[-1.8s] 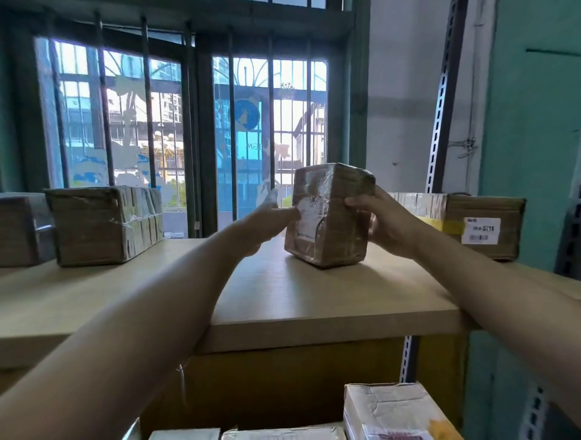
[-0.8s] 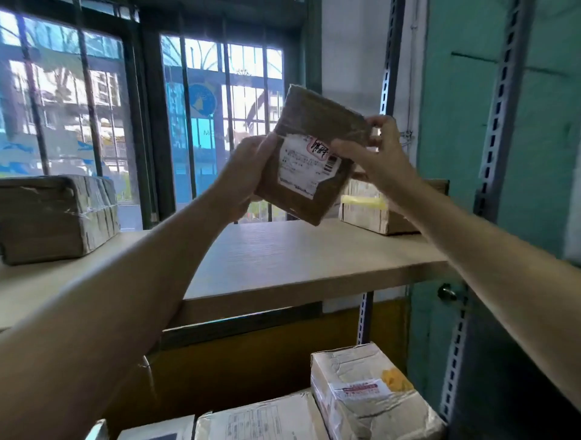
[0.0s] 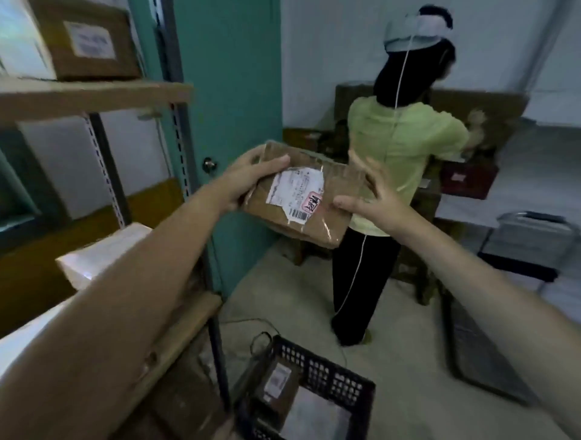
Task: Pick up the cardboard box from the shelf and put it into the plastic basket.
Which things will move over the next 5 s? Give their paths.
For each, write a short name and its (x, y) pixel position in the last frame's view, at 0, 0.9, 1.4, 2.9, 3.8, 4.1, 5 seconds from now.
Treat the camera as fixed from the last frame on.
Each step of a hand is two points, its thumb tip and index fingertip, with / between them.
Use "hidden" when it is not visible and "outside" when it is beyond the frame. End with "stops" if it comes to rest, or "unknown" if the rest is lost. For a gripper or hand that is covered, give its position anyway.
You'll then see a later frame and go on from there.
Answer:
small taped brown box with torn label: (304, 193) (348, 351) (317, 380) hidden hidden hidden hidden
brown box with yellow tape: (68, 41) (68, 41) (68, 41) (68, 41) (75, 50) outside outside
left hand: (294, 166)/(287, 158) (339, 379)/(331, 369) (288, 404)/(291, 386) (13, 42)/(3, 8) outside outside outside
right hand: (330, 199)/(347, 149) (347, 386)/(357, 386) (315, 404)/(322, 407) (92, 123)/(64, 82) outside/(89, 2) outside outside

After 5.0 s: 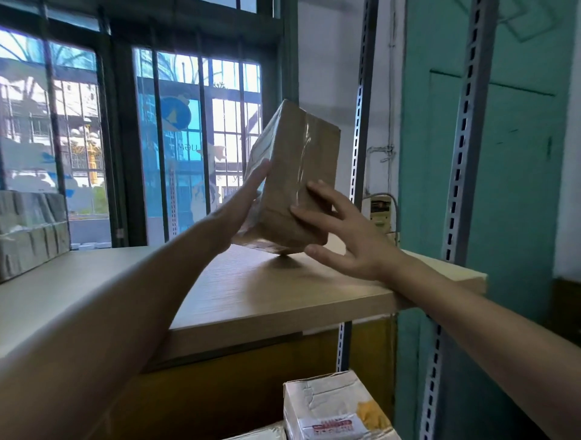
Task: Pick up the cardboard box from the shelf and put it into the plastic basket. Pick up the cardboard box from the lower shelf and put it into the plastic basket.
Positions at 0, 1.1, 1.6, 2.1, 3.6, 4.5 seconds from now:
brown box with yellow tape: (289, 180) (301, 197) (329, 180) (467, 226) outside outside
left hand: (269, 163)/(287, 181) (286, 216)/(265, 177) (291, 181)/(299, 172) (420, 170)/(441, 140) outside outside
right hand: (305, 245)/(291, 207) (325, 218)/(337, 172) (382, 143)/(413, 105) outside/(573, 129) outside unknown

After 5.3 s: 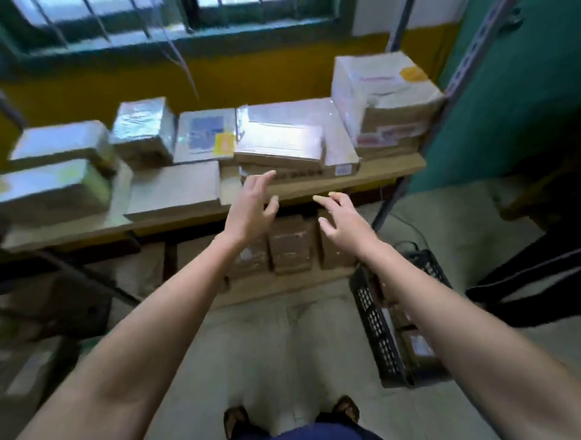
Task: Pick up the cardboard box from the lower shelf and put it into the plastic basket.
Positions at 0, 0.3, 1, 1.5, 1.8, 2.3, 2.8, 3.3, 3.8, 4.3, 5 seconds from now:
flat brown mailer box with red and blue stickers: (174, 190) (174, 190) (174, 190) (174, 190) (174, 190) (174, 190) (174, 190) (174, 190) (174, 190) (164, 185) (231, 180)
box wrapped in shiny clear tape: (143, 130) (143, 130) (143, 130) (143, 130) (139, 125) (155, 132) (147, 130) (140, 127) stops
left hand: (274, 195)/(272, 170) (116, 196)/(112, 175) outside (46, 177)/(35, 172) (75, 160)/(69, 143) (70, 165)/(68, 155) (35, 132)/(42, 121) (96, 137)/(92, 118) (139, 167)/(145, 144) (127, 188)/(123, 181) (198, 151)/(203, 136)
right hand: (320, 218)/(313, 196) (175, 212)/(169, 195) (63, 179)/(73, 153) (66, 186)/(82, 166) (88, 143)/(102, 126) (117, 140)/(157, 119) (114, 160)/(161, 130) (118, 155)/(159, 128) (172, 185)/(172, 165) (207, 207)/(188, 184) (277, 168)/(269, 166)

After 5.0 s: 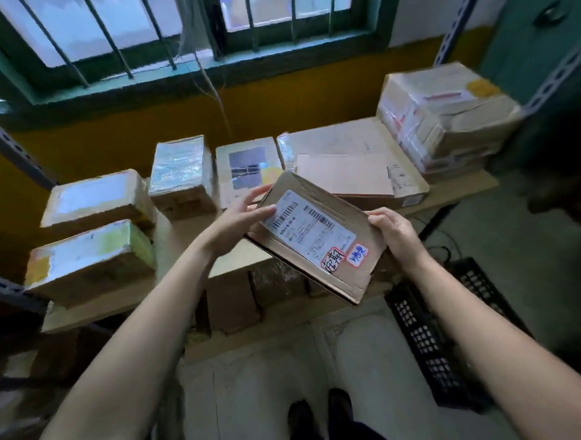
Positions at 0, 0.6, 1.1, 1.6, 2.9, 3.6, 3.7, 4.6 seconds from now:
flat brown mailer box with red and blue stickers: (315, 236) (486, 325) (497, 358) (495, 364) hidden (487, 364) stops
flat brown mailer box with red stamp: (345, 175) (345, 175) (345, 175) (345, 175) (345, 175) (347, 174) (342, 168) (386, 193)
left hand: (280, 209)/(276, 186) (480, 330)/(473, 321) (483, 346)/(488, 340) (490, 358)/(487, 350) (301, 214)/(296, 198) (307, 169)/(299, 161) (289, 151)/(285, 147) (351, 145)/(340, 136)
right hand: (365, 218)/(359, 218) (514, 360)/(512, 352) (490, 371)/(495, 377) (491, 374)/(493, 380) (347, 220)/(337, 201) (374, 200)/(384, 170) (374, 178)/(395, 151) (429, 192)/(422, 183)

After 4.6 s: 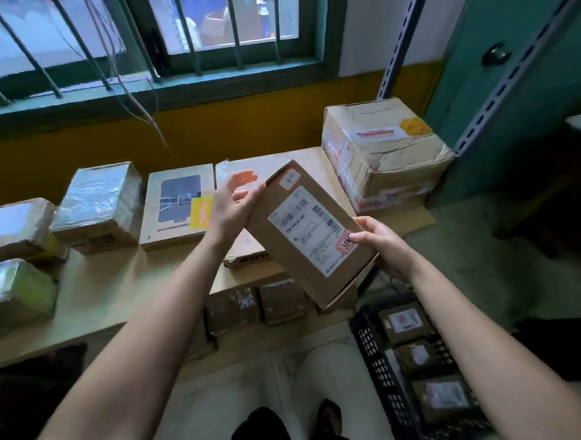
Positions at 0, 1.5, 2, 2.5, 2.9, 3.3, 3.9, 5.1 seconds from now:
flat brown mailer box with red and blue stickers: (445, 396) (445, 396) (445, 396) (449, 408) (447, 411) (446, 407) (445, 397) (445, 397)
flat brown mailer box with red stamp: (310, 232) (424, 363) (426, 356) (419, 360) (415, 360) (425, 357) stops
left hand: (262, 185)/(254, 173) (413, 360)/(421, 353) (408, 365)/(423, 355) (404, 380)/(429, 381) (396, 371)/(425, 370) (403, 366)/(431, 373) (465, 335)/(474, 319) (197, 267)/(195, 247)
right hand: (347, 236)/(343, 225) (419, 373)/(424, 369) (417, 369)/(435, 369) (417, 389)/(429, 379) (417, 389)/(422, 374) (427, 406)/(435, 383) (472, 383)/(475, 356) (231, 273)/(224, 250)

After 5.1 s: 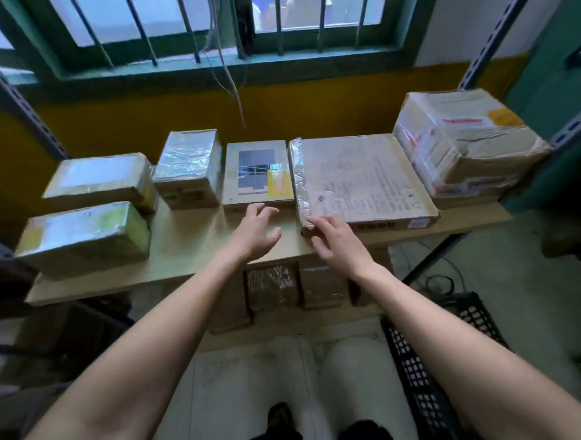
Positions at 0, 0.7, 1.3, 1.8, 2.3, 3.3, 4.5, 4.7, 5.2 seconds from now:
flat box with dark picture and yellow sticker: (259, 172) (259, 172) (257, 196) (260, 189) (262, 203) (431, 305) (472, 362) (472, 376) (468, 366)
left hand: (279, 229)/(275, 212) (254, 207)/(246, 190) (237, 221)/(219, 214) (262, 203)/(251, 185) (230, 220)/(222, 206) (427, 265)/(428, 252) (449, 353)/(461, 339) (453, 367)/(460, 356) (444, 380)/(473, 380)
right hand: (314, 238)/(307, 216) (310, 216)/(308, 201) (266, 262)/(260, 220) (251, 188)/(271, 174) (295, 210)/(295, 183) (497, 298)/(489, 286) (455, 387)/(461, 388) (454, 398)/(460, 402) (453, 390)/(473, 389)

